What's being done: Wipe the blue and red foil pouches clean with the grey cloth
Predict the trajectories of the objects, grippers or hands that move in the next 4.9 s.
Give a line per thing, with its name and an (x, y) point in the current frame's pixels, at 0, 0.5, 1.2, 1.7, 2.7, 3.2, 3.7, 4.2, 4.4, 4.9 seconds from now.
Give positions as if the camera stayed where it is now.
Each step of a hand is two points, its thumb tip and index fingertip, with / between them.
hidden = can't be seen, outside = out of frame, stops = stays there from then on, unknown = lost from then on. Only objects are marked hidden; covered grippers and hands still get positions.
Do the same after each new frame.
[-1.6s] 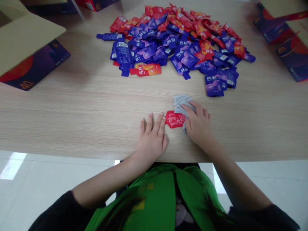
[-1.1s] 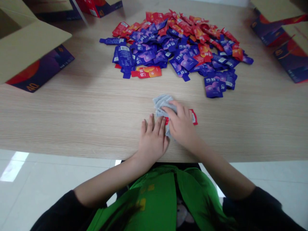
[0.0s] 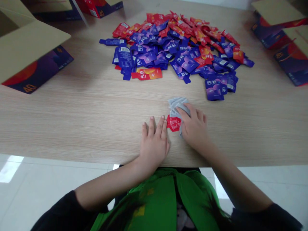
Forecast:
grey cloth: (179, 110) (168, 112) (187, 110) (176, 109) (175, 73) (195, 80) (211, 98) (198, 103) (200, 103) (153, 97)
red foil pouch: (177, 123) (184, 121) (180, 122) (176, 123) (164, 68) (169, 61) stops
blue foil pouch: (214, 90) (214, 90) (214, 90) (214, 90) (214, 90) (210, 92) (207, 94) (177, 110) (176, 108) (178, 107)
left hand: (166, 139)/(167, 121) (167, 139)/(165, 123) (165, 139)/(165, 120) (165, 139)/(165, 122) (169, 87)/(166, 75) (180, 82)/(183, 76) (200, 96)/(204, 91) (182, 126)/(173, 107) (169, 122)/(169, 106) (165, 125)/(162, 113)
right hand: (183, 122)/(176, 109) (175, 121)/(166, 110) (193, 120)/(188, 105) (187, 119)/(175, 107) (177, 84)/(173, 74) (200, 83)/(195, 70) (214, 101)/(207, 91) (192, 117)/(196, 103) (204, 115)/(198, 104) (159, 109)/(151, 99)

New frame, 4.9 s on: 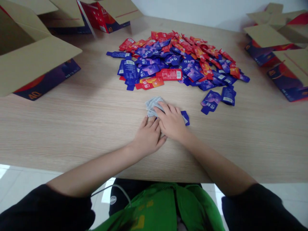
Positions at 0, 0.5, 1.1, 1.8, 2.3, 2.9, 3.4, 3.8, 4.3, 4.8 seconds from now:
grey cloth: (155, 108) (184, 108) (158, 107) (178, 109) (189, 111) (170, 112) (197, 110) (172, 109) (201, 121) (197, 124)
blue foil pouch: (180, 119) (175, 120) (182, 119) (203, 123) (186, 125) stops
left hand: (166, 136)/(163, 123) (166, 135)/(165, 119) (166, 137)/(162, 121) (180, 137)/(180, 122) (175, 140)/(171, 122) (172, 138)/(170, 124) stops
right hand: (161, 119)/(153, 109) (185, 121)/(182, 107) (163, 118)/(157, 108) (185, 118)/(178, 107) (193, 122)/(186, 110) (174, 124)/(168, 112) (203, 118)/(195, 106) (175, 122)/(171, 110) (202, 123)/(201, 106) (200, 132)/(194, 119)

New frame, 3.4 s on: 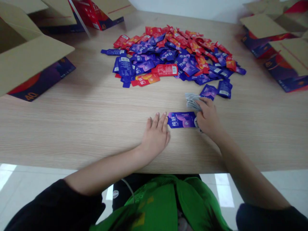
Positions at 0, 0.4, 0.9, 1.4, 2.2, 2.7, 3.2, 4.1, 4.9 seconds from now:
grey cloth: (194, 105) (169, 104) (197, 115) (194, 118) (194, 121) (176, 124) (205, 127) (200, 118) (201, 119)
right hand: (199, 112)/(192, 100) (172, 117)/(167, 105) (198, 116)/(197, 100) (196, 126)/(191, 114) (198, 131)/(188, 120) (187, 131)/(175, 122) (210, 128)/(199, 121) (204, 124)/(196, 115) (207, 123)/(199, 113)

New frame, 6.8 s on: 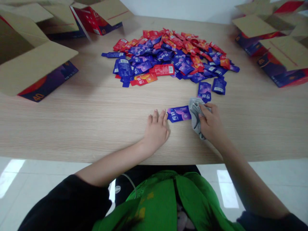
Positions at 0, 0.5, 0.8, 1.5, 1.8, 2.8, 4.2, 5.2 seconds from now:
grey cloth: (196, 115) (195, 116) (201, 114) (200, 116) (204, 116) (192, 106) (200, 112) (187, 105)
left hand: (167, 128)/(167, 113) (166, 128)/(166, 114) (171, 118)/(168, 113) (164, 120)/(170, 115) (161, 126)/(165, 114) (163, 127)/(164, 114) (163, 127)/(166, 116) (167, 130)/(167, 116)
right hand: (200, 115)/(195, 104) (199, 121)/(190, 113) (198, 121)/(200, 113) (203, 123)/(197, 111) (204, 117)/(201, 104) (192, 113)/(186, 98) (204, 117)/(193, 108) (190, 115)/(184, 103)

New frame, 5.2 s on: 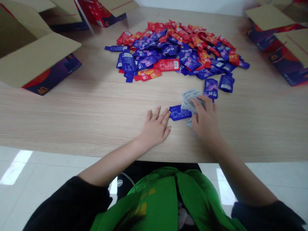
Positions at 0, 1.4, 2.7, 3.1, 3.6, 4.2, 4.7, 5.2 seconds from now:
grey cloth: (192, 103) (194, 112) (177, 105) (189, 108) (179, 110) (195, 110) (204, 118) (201, 115)
right hand: (195, 113)/(188, 100) (199, 122)/(189, 112) (183, 116)/(174, 106) (190, 119)/(188, 106) (185, 122)/(179, 109) (199, 120)/(191, 109) (208, 121)/(202, 109) (205, 123)/(197, 112)

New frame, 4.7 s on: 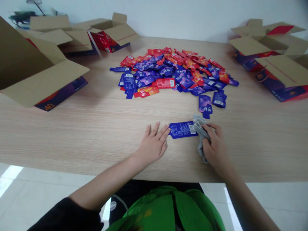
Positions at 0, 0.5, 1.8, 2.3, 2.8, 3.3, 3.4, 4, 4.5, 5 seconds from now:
grey cloth: (201, 133) (198, 130) (184, 61) (182, 62) (182, 71) (182, 82) (183, 82) (178, 117) (177, 103) (177, 102)
blue foil pouch: (183, 130) (182, 129) (163, 88) stops
red foil pouch: hidden hidden hidden hidden hidden (176, 83) (177, 83) (162, 120) (166, 138) (162, 138)
left hand: (166, 142)/(170, 130) (165, 142)/(170, 130) (174, 63)/(172, 65) (176, 61)/(176, 57) (174, 69)/(177, 68) (172, 78)/(172, 81) (171, 81)/(170, 84) (162, 131)/(161, 132) (173, 138)/(171, 126) (157, 131)/(166, 128)
right hand: (205, 136)/(199, 124) (203, 137)/(194, 127) (186, 58)/(183, 54) (181, 62)/(181, 59) unknown

